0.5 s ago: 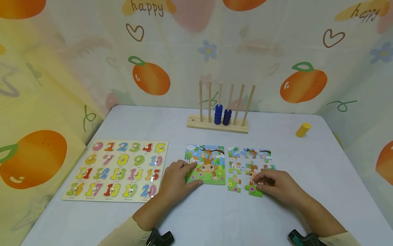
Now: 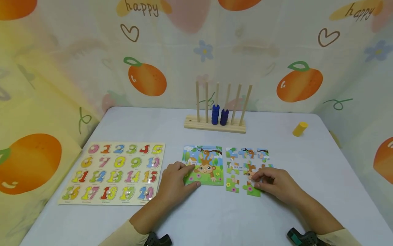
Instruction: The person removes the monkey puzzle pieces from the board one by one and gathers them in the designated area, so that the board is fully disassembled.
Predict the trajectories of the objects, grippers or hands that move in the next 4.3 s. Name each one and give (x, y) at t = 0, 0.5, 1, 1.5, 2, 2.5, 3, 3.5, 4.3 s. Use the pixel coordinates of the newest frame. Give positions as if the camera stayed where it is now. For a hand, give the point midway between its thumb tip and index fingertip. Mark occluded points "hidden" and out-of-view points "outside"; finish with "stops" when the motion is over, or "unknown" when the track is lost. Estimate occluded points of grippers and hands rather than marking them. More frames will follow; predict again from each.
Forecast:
green monkey jigsaw corner piece: (216, 178) (216, 178) (216, 178) (216, 178) (216, 178) (217, 179) (216, 179) (217, 177) (251, 181)
left hand: (194, 174) (197, 175) (203, 174) stops
right hand: (249, 182) (243, 176) (226, 167) (210, 166) (207, 170) (209, 172) (208, 173) (211, 172) (245, 174)

